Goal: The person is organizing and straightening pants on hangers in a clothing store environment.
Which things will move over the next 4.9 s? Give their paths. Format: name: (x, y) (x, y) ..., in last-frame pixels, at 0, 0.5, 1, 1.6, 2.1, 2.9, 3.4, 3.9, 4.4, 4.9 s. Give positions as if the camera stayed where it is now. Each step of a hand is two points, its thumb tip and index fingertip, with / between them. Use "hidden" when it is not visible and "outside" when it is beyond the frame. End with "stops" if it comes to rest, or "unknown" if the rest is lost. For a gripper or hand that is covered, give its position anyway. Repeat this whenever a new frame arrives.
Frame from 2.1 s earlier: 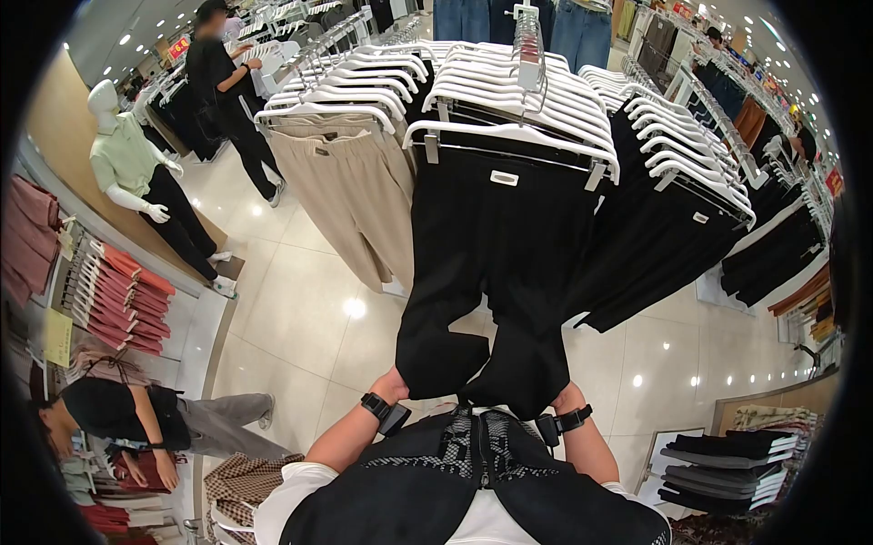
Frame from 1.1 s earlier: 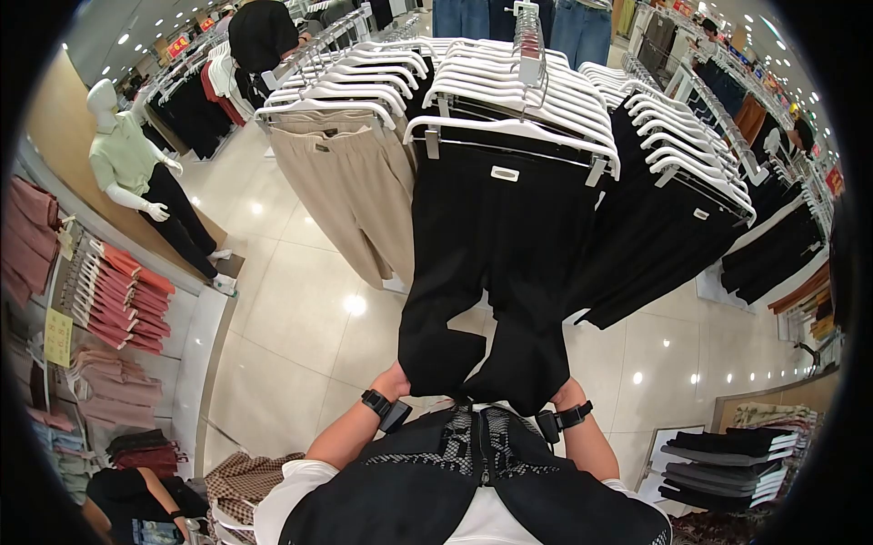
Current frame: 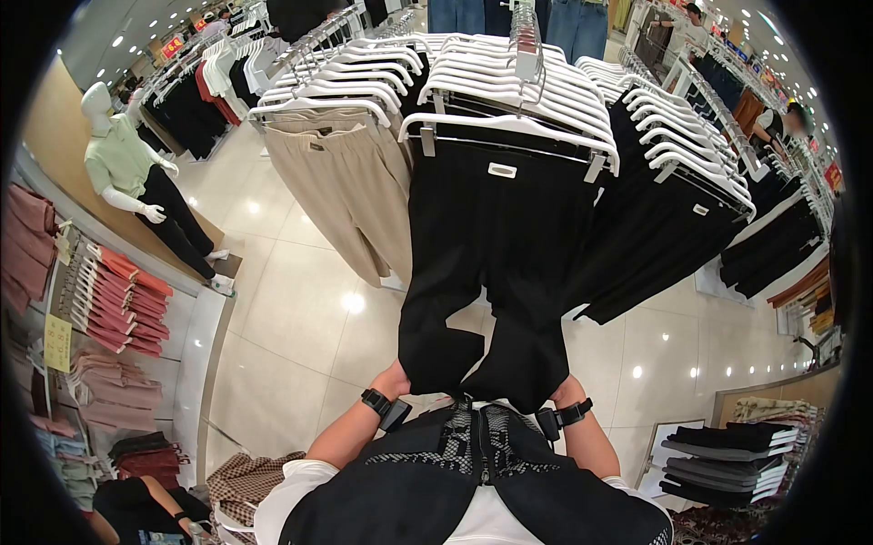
black pants on white hanger: (655, 245) (655, 245) (655, 245) (655, 245) (655, 245) (655, 245) (655, 245) (655, 245) (655, 245) (675, 246)
left hand: (426, 341)/(447, 348) (428, 339)/(447, 344) (416, 332)/(442, 340) (428, 348)/(436, 346) (427, 345)/(435, 344) (420, 345)/(427, 345) (424, 347)/(427, 347) (439, 365)/(435, 370) (592, 283)/(574, 257) (600, 268)/(591, 268)

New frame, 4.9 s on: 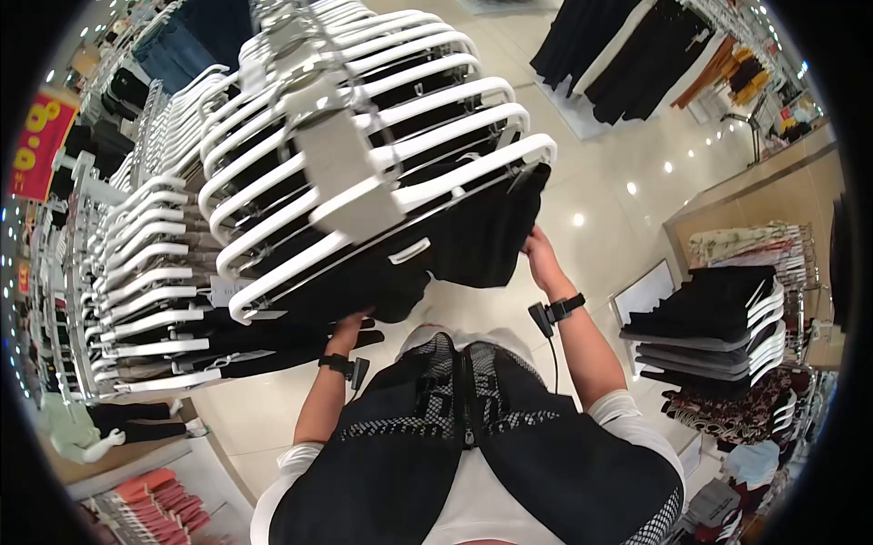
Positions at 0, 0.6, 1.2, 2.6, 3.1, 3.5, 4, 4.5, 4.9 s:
black pants on white hanger: (430, 266) (391, 292) (521, 188) (521, 188) (521, 188) (483, 224) (469, 243) (429, 264) (418, 291)
left hand: (376, 310)/(373, 305) (370, 318)/(352, 326) (468, 334)/(449, 344) (561, 212)/(559, 217) (517, 225)/(510, 256) (506, 252)/(490, 256) (515, 252)/(488, 248) (433, 298)/(398, 312) (307, 299)/(261, 310)
right hand: (517, 241)/(510, 219) (516, 127)/(490, 135) (450, 65)/(428, 74) (423, 92)/(431, 106) (457, 143)/(460, 148) (521, 206)/(499, 216) (499, 221)/(486, 234) (477, 230)/(460, 238) (515, 212)/(491, 199)

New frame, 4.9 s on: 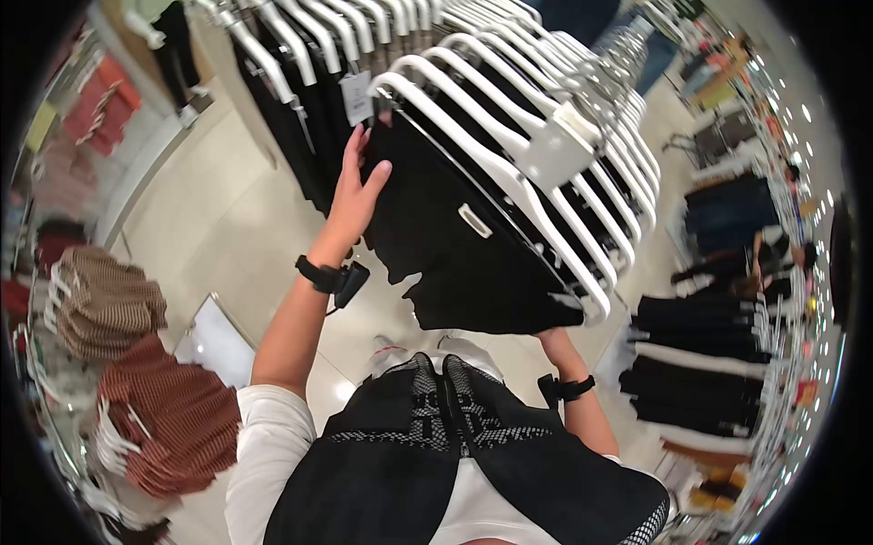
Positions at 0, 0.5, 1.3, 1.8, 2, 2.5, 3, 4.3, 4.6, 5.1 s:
black pants on white hanger: (450, 252) (486, 279) (504, 276) (486, 285) (474, 282) (483, 275) (573, 271) stops
left hand: (389, 164)/(360, 126) (387, 186)/(387, 165) (399, 171)/(402, 155) (395, 189)/(387, 170) (388, 214)/(378, 189) (387, 320)/(377, 308) (413, 370)/(411, 366) (445, 318)/(440, 323) (462, 332)/(465, 339) (536, 302)/(529, 304)
right hand: (524, 325)/(525, 299) (525, 339)/(539, 302) (537, 310)/(559, 289) (540, 305)/(555, 283) (536, 308)/(551, 284) (520, 321)/(521, 300) (578, 329)/(571, 309) (584, 231)/(574, 211) (616, 196)/(615, 181) (613, 185)/(607, 163)

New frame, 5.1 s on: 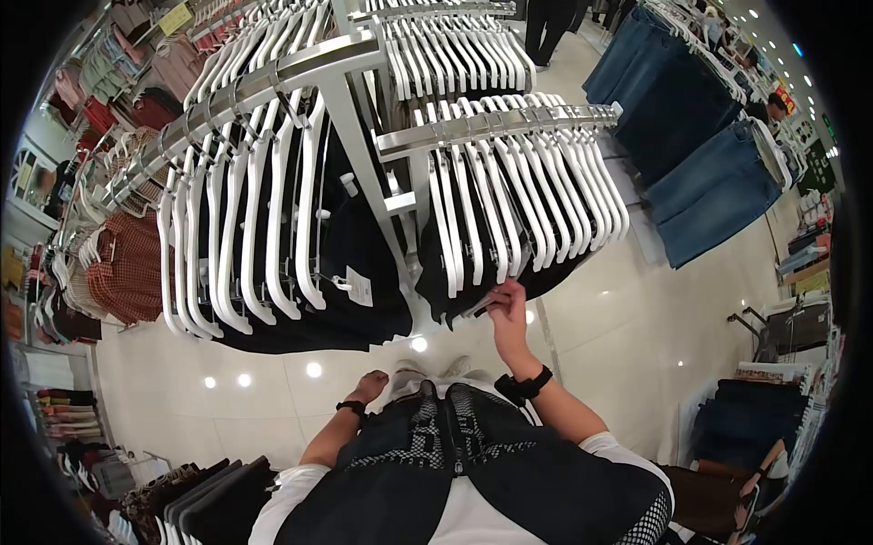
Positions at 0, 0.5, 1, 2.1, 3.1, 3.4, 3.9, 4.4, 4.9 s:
white hanger with dark pants: (442, 225) (442, 225) (442, 225) (446, 204) (442, 208) (442, 213) stops
left hand: (387, 379)/(386, 377) (429, 333)/(427, 313) (460, 283)/(444, 258) (470, 268)/(451, 244) (468, 276)/(456, 242) (463, 278)/(453, 236) (459, 267)/(452, 237) (458, 264)/(453, 238) (454, 262)/(442, 230)
right hand: (491, 309)/(502, 279) (506, 311)/(521, 279) (575, 275)/(591, 252) (615, 219)/(611, 199) (615, 213)/(606, 203) stops

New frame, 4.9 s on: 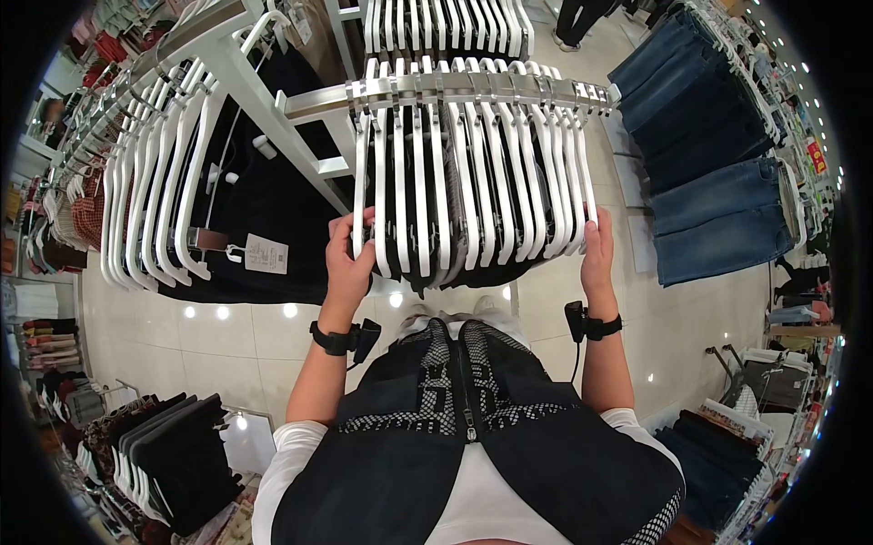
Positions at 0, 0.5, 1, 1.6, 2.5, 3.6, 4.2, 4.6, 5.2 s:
white hanger with dark pants: (360, 184) (362, 180) (362, 180) (380, 184) stops
left hand: (371, 242)/(363, 204) (374, 244)/(377, 204) (371, 243)/(369, 211) (455, 259)/(427, 230) (509, 241)/(463, 226) (603, 229)/(546, 260) (589, 231)/(544, 251) (582, 236)/(547, 265) (583, 251)/(573, 243)
right hand: (591, 221)/(582, 207) (590, 222)/(580, 208) (606, 221)/(598, 187) (627, 196)/(603, 159) (556, 61)/(530, 63) (512, 48)/(479, 64) (517, 48)/(481, 58) (512, 46)/(477, 57) (508, 44)/(476, 57)

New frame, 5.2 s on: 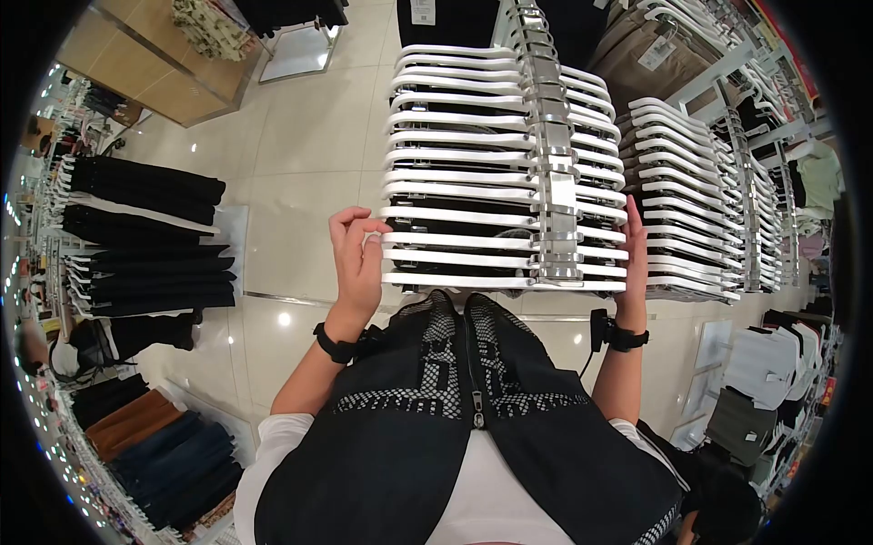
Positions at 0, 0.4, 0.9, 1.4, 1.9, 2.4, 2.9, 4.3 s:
left hand: (372, 238)/(384, 231) (372, 236)/(386, 238) (369, 230)/(382, 213) (377, 224)/(389, 212) (372, 222)/(386, 209) (370, 234)/(388, 223) stops
right hand: (645, 226)/(627, 198) (646, 229)/(627, 199) (640, 233)/(628, 204) (636, 239)/(629, 208) (630, 232)/(623, 208) (628, 240)/(631, 207) (622, 231)/(628, 205) (612, 251)/(629, 207)

